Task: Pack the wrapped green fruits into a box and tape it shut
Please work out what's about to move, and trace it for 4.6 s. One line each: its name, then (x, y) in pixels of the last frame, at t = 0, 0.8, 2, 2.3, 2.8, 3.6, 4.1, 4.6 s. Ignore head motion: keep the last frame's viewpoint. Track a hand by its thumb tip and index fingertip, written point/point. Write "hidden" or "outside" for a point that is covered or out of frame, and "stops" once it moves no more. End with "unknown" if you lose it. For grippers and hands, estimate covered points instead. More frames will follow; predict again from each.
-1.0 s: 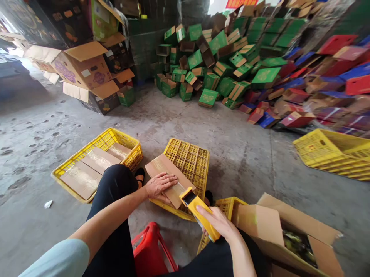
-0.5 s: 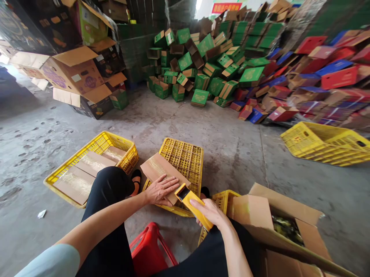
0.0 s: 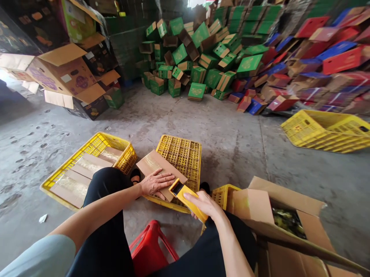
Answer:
yellow tape dispenser: (188, 199) (196, 220) (182, 204) (192, 211) (183, 203) (201, 203) (184, 153) (184, 153)
left hand: (165, 200)/(174, 181) (166, 203)/(176, 183) (171, 207)/(177, 184) (170, 205)/(176, 184) (171, 205)/(177, 186) (171, 208)/(177, 188) (171, 207)/(177, 186) (159, 162)/(159, 153)
right hand: (184, 193)/(188, 205) (190, 202)/(194, 214) (189, 199)/(192, 210) (194, 206)/(195, 212) (188, 199)/(193, 213) (196, 188)/(200, 192) (190, 171)/(189, 170) (205, 163)/(209, 158)

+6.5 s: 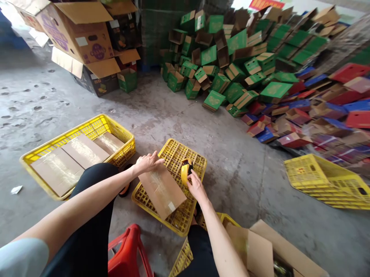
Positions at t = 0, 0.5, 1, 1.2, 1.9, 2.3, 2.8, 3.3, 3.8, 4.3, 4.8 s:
small brown cardboard box: (162, 189) (159, 189) (165, 207) (164, 205) (163, 203) (164, 206) (167, 205) (167, 203) (167, 204) stops
left hand: (161, 159)/(156, 152) (151, 165)/(154, 159) (153, 191)/(150, 174) (154, 210)/(160, 194) (155, 208)/(162, 195) (150, 209)/(152, 192) (156, 207)/(158, 191) (152, 200)/(153, 184) (149, 200)/(149, 181) (158, 227)/(161, 203) (149, 214)/(150, 195)

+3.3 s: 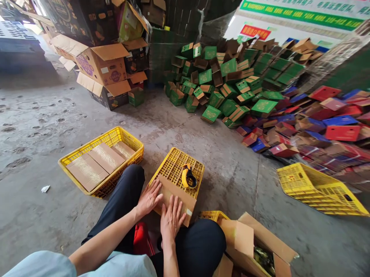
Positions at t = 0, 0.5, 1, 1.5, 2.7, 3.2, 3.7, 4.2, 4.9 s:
left hand: (161, 195)/(162, 184) (159, 195)/(158, 181) (166, 215)/(168, 198) (160, 205)/(159, 193) (164, 201)/(164, 190) (159, 215)/(162, 197) (167, 218)/(169, 203) (161, 202)/(163, 194) (166, 201)/(171, 193)
right hand: (165, 205)/(173, 197) (177, 211)/(187, 205) (163, 211)/(168, 199) (156, 209)/(163, 199) (173, 212)/(182, 204) (163, 223)/(172, 210) (159, 217)/(162, 204) (177, 218)/(182, 210) (166, 206)/(169, 195)

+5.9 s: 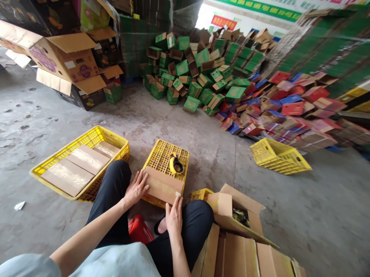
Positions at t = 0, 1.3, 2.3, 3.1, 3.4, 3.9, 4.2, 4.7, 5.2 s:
small brown cardboard box: (162, 187) (161, 185) (160, 188) (163, 186) (163, 189) (164, 183) (165, 182) (166, 181) (166, 179)
left hand: (148, 185)/(149, 173) (151, 190)/(151, 179) (145, 180)/(144, 175) (172, 208)/(174, 190) (158, 195)/(162, 184) (160, 200)/(162, 181) (157, 198)/(163, 182) (165, 196)/(166, 180) (166, 200)/(166, 178)
right hand: (168, 202)/(178, 194) (164, 198)/(170, 188) (172, 196)/(180, 190) unknown

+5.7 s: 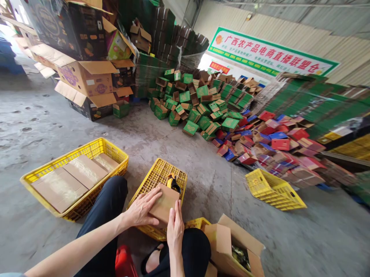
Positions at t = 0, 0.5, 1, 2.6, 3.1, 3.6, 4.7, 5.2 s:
small brown cardboard box: (163, 206) (163, 207) (164, 205) (153, 208) (154, 213) stops
left hand: (159, 222)/(163, 192) (162, 223)/(162, 191) (161, 225)/(164, 202) (163, 243)/(165, 214) (148, 224)/(149, 207) (147, 226)/(149, 211) (139, 219)/(138, 203) (160, 227)/(162, 212)
right hand: (172, 209)/(176, 199) (173, 211)/(179, 202) (169, 211)/(177, 200) (179, 218)/(178, 210) (170, 223)/(173, 220) (149, 229)/(155, 217) (150, 222)/(154, 211) (166, 224)/(170, 214)

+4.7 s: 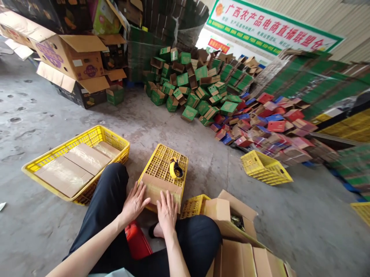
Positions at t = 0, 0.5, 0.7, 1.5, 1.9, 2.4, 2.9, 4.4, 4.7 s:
small brown cardboard box: (160, 194) (159, 193) (158, 192) (160, 193) (161, 193) (160, 194) (157, 194) (166, 197) (169, 197)
left hand: (149, 199)/(146, 186) (168, 204)/(169, 192) (174, 205)/(176, 194) (149, 195)/(149, 188) (142, 188)/(145, 184) (143, 190)/(145, 185) (166, 208)/(164, 196) (177, 219)/(184, 200) (165, 212)/(173, 199)
right hand: (159, 201)/(162, 191) (174, 202)/(177, 194) (175, 200)/(176, 192) (170, 197)/(173, 190) (143, 191)/(141, 181) (174, 198)/(176, 190) (171, 199)/(175, 191) (181, 207)/(181, 196) (180, 209)/(181, 196)

